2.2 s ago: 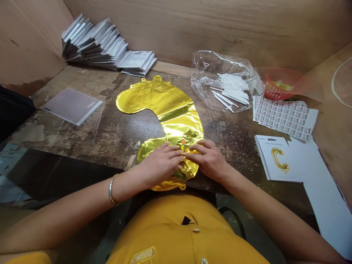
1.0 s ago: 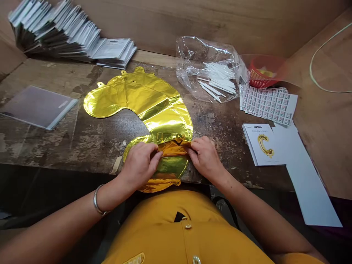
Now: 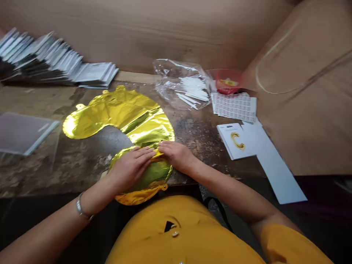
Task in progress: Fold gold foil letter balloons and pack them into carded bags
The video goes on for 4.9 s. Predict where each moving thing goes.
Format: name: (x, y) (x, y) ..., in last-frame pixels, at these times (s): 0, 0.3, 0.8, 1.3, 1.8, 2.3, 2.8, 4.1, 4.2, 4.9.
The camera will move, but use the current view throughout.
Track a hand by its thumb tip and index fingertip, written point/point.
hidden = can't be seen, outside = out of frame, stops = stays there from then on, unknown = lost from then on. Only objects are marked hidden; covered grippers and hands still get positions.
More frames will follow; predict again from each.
gold foil letter balloon: (156, 152) (240, 118) (301, 156) (290, 154) (277, 147) (254, 142) (161, 151) hidden hidden hidden
white folded card with gold C print: (237, 141) (237, 141) (242, 143) (241, 144) (242, 145) (186, 135) (151, 143) (167, 157) (164, 154) (134, 154)
left hand: (150, 163)/(155, 153) (150, 146)/(154, 136) (228, 153)/(239, 136) (228, 156)/(237, 135) (230, 156)/(236, 139) (176, 127)/(178, 124) (139, 139)/(145, 135) (157, 149)/(158, 143) (150, 150)/(151, 141) (126, 156)/(130, 148)
right hand: (165, 153)/(158, 151) (246, 134)/(239, 129) (305, 165)/(299, 162) (290, 163)/(285, 158) (279, 156)/(274, 152) (265, 150)/(260, 146) (167, 153)/(167, 153) (180, 160)/(174, 149) (175, 160)/(167, 153) (151, 148)/(148, 145)

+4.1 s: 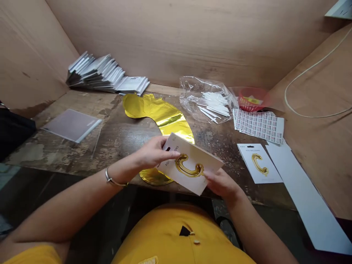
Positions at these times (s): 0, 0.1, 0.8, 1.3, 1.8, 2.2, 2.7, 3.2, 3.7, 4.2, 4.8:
white folded card with gold C print: (190, 164) (187, 161) (153, 158) (178, 152) (179, 153) (183, 150) (202, 158) (191, 167) (184, 159) (180, 152) (173, 150)
clear plastic packaging sleeve: (72, 125) (72, 125) (72, 125) (75, 125) (78, 125) (99, 124) (153, 143) (154, 142) (157, 147) (162, 132) (173, 146)
left hand: (182, 155)/(181, 150) (177, 155)/(175, 147) (153, 157)/(155, 151) (84, 131)/(85, 131) (78, 126)/(80, 127) (97, 114)/(97, 116) (172, 145)/(170, 146) (169, 153)/(175, 145) (172, 159)/(178, 147) (169, 144)/(167, 141) (172, 144)/(169, 142)
right hand: (200, 170)/(192, 158) (195, 168)/(187, 160) (174, 154)/(170, 151) (186, 152)/(186, 150) (187, 152)/(187, 150) (194, 149)/(195, 145) (207, 160)/(205, 161) (197, 167)/(194, 166) (188, 158)/(185, 156) (195, 164)/(190, 160) (187, 164)/(188, 170)

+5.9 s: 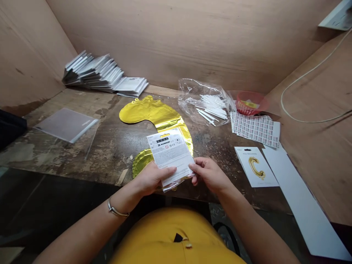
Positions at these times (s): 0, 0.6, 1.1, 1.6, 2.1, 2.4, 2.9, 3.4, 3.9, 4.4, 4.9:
white folded card with gold C print: (171, 157) (170, 147) (171, 153) (170, 151) (168, 147) (168, 148) (165, 147) stops
clear plastic packaging sleeve: (171, 158) (170, 149) (171, 155) (169, 152) (168, 148) (168, 149) (165, 148) stops
white plastic straw: hidden hidden hidden hidden (205, 118) (206, 117) (192, 157) (189, 156) (184, 153) hidden hidden
left hand: (178, 168)/(181, 159) (169, 157)/(165, 153) (174, 200)/(180, 185) (175, 184)/(178, 181) (179, 164)/(178, 153) (176, 165)/(178, 157) (178, 160)/(176, 157) (180, 158)/(174, 156) (175, 164)/(176, 139) (174, 166)/(179, 144) (173, 167)/(180, 146)
right hand: (186, 165)/(189, 171) (197, 163)/(195, 159) (178, 171)/(178, 171) (175, 170)/(174, 172) (211, 122)/(213, 122) (210, 121)/(212, 120) (204, 161)/(205, 163) (196, 162)/(198, 168) (187, 160)/(186, 157) (187, 155)/(189, 158) (191, 171)/(183, 164)

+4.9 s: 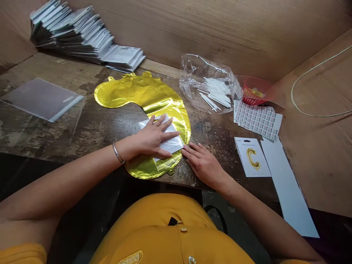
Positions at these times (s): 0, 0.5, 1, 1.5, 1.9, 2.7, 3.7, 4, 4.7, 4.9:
white folded card with gold C print: (162, 135) (168, 136) (168, 134) (168, 135) (168, 134) (173, 140) (173, 138) (179, 133) (120, 36) (125, 50)
clear plastic packaging sleeve: (162, 137) (168, 138) (168, 136) (168, 136) (168, 136) (173, 141) (173, 138) (179, 133) (120, 36) (125, 50)
left hand: (170, 155)/(179, 134) (155, 163)/(161, 157) (153, 163)/(161, 158) (153, 162)/(161, 158) (155, 162)/(161, 158) (171, 165)/(173, 161) (166, 144)/(151, 119) (168, 137)/(168, 125) (108, 43)/(114, 37) (118, 57)/(124, 53)
right hand: (189, 159)/(181, 152) (182, 156)/(181, 158) (164, 165)/(158, 162) (165, 169)/(161, 171) (161, 163)/(161, 167) (242, 216)/(237, 220) (188, 150)/(185, 145) (191, 144)/(189, 138) (174, 146)/(168, 137) (176, 145)/(169, 137)

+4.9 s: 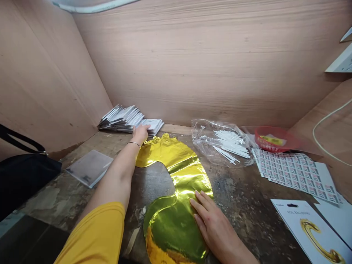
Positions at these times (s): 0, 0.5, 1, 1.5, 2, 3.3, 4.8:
gold foil letter balloon: (188, 172) (193, 182) (188, 193) (185, 201) (232, 262) (195, 206) (205, 194)
left hand: (146, 130)/(150, 126) (173, 243)/(180, 228) (171, 216)/(167, 218) (153, 197)/(161, 187) (194, 223)/(203, 220) (173, 220)/(176, 205) outside/(203, 234)
right hand: (198, 213)/(189, 201) (198, 212)/(191, 200) (202, 217)/(198, 207) (206, 215)/(197, 216) outside (187, 178)/(188, 177) outside/(219, 221)

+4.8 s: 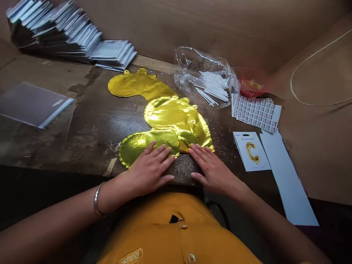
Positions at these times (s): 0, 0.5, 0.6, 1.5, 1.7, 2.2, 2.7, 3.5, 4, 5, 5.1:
gold foil letter balloon: (181, 126) (174, 127) (174, 127) (168, 104) (175, 81) (159, 145) (154, 140) (161, 137) (157, 157) (156, 138) (156, 138)
left hand: (174, 173)/(176, 156) (177, 173)/(182, 154) (178, 173)/(182, 155) (139, 89)/(136, 91) (143, 105)/(144, 106) (150, 176)/(154, 179) (143, 157)/(153, 149) (150, 152)/(143, 132) (144, 155)/(149, 156) (144, 141)/(147, 129) (150, 143)/(152, 127)
right hand: (193, 170)/(190, 148) (197, 167)/(199, 145) (204, 159)/(211, 138) (191, 158)/(193, 136) (208, 146)/(225, 117) (182, 162)/(170, 147) (178, 147)/(177, 152) (181, 146)/(176, 148) (183, 157)/(176, 156) (177, 144)/(180, 149) (177, 144)/(180, 147)

